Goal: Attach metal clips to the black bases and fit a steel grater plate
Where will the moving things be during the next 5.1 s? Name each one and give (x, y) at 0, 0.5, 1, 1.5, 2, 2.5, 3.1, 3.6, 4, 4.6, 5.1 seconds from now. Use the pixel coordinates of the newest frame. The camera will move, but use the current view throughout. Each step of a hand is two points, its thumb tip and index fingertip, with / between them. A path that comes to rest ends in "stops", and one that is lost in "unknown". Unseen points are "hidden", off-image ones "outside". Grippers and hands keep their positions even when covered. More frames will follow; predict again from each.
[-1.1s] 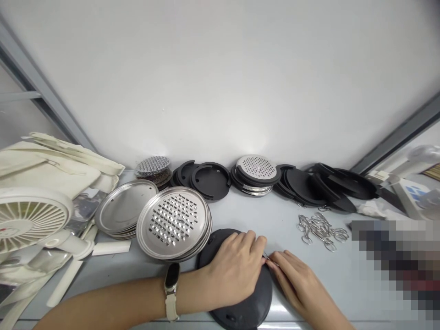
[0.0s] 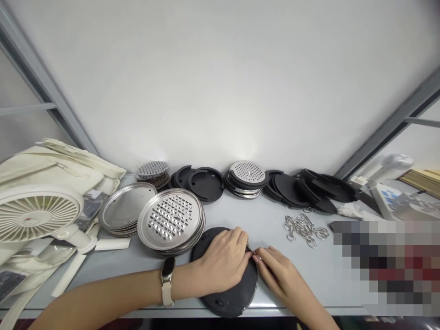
small metal clip: (251, 253) (255, 254) (257, 254) (256, 254) (255, 255) (254, 255) (256, 259) (257, 257) (257, 260) (257, 258) (255, 253)
right hand: (258, 258)/(262, 272) (259, 257)/(261, 270) (260, 257)/(257, 263) (262, 259)/(266, 273) (265, 265)/(259, 265) (256, 268)/(261, 280) (261, 268)/(261, 277) (263, 268)/(256, 269) (263, 273)/(257, 273) (265, 267)/(261, 266) (265, 263)/(262, 265)

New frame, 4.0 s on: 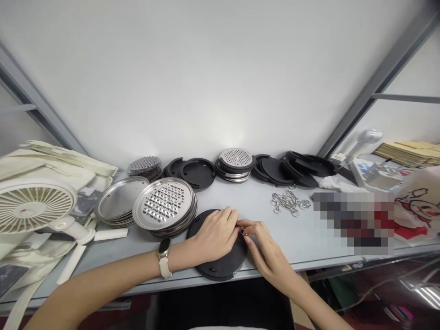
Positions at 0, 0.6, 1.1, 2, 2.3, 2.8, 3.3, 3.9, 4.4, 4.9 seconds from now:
small metal clip: (243, 230) (243, 228) (241, 224) (241, 224) (242, 226) (241, 223) (241, 223) (249, 239) (253, 234) (247, 209)
left hand: (236, 227)/(236, 229) (239, 227)/(238, 229) (239, 226)/(241, 223) (239, 227)/(239, 222) (239, 227)/(238, 226) (239, 227)/(238, 225) (240, 227)/(238, 226) (240, 227)/(238, 226) (240, 227)/(240, 222) (230, 218)/(234, 222)
right hand: (248, 239)/(243, 240) (250, 234)/(246, 234) (250, 232)/(247, 234) (249, 231)/(247, 238) (248, 232)/(246, 239) (248, 231)/(248, 237) (246, 230)/(244, 228) (252, 241)/(256, 243) (256, 238)/(258, 242) (249, 215)/(250, 218)

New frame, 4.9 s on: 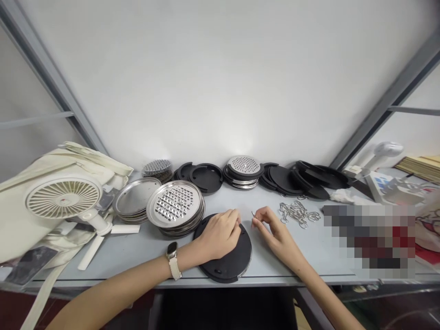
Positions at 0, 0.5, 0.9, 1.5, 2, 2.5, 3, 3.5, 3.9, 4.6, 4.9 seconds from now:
small metal clip: (254, 214) (246, 223) (249, 223) (250, 225) (252, 224) (256, 220) (251, 223) stops
right hand: (256, 221)/(256, 224) (250, 219)/(249, 227) (254, 223)/(248, 223) (254, 229)/(250, 222) (254, 229)/(251, 223) (259, 222)/(258, 224) (257, 223)/(251, 223) (256, 225)/(251, 225) (255, 225)/(249, 224) (253, 229)/(249, 223) (253, 229)/(249, 224)

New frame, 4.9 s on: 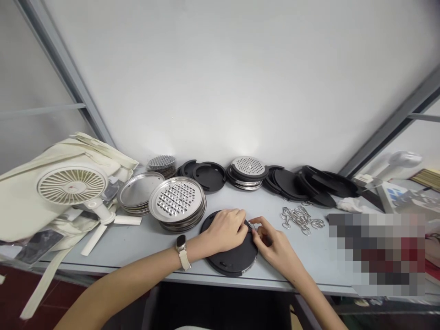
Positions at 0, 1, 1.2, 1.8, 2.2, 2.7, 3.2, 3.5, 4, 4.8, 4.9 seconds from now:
right hand: (253, 231)/(250, 226) (253, 233)/(250, 228) (253, 232)/(250, 228) (253, 232)/(248, 228) (254, 231)/(250, 226) (255, 230)/(248, 223) (254, 230)/(249, 225) (255, 230)/(250, 225) (257, 227)/(257, 231) (255, 226)/(253, 230) (255, 227)/(252, 227)

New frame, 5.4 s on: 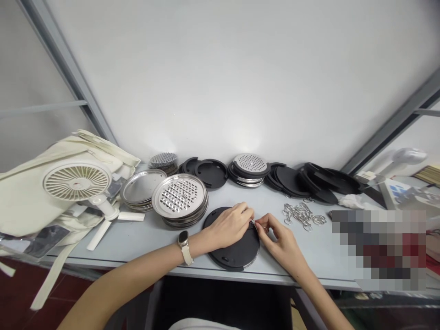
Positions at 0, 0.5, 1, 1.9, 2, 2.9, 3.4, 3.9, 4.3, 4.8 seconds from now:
left hand: (249, 219)/(250, 224) (249, 222)/(251, 224) (247, 220)/(253, 224) (251, 230)/(251, 225) stops
right hand: (258, 225)/(258, 229) (257, 224)/(259, 231) (257, 224)/(261, 232) (256, 228)/(264, 239) (256, 228)/(264, 240) stops

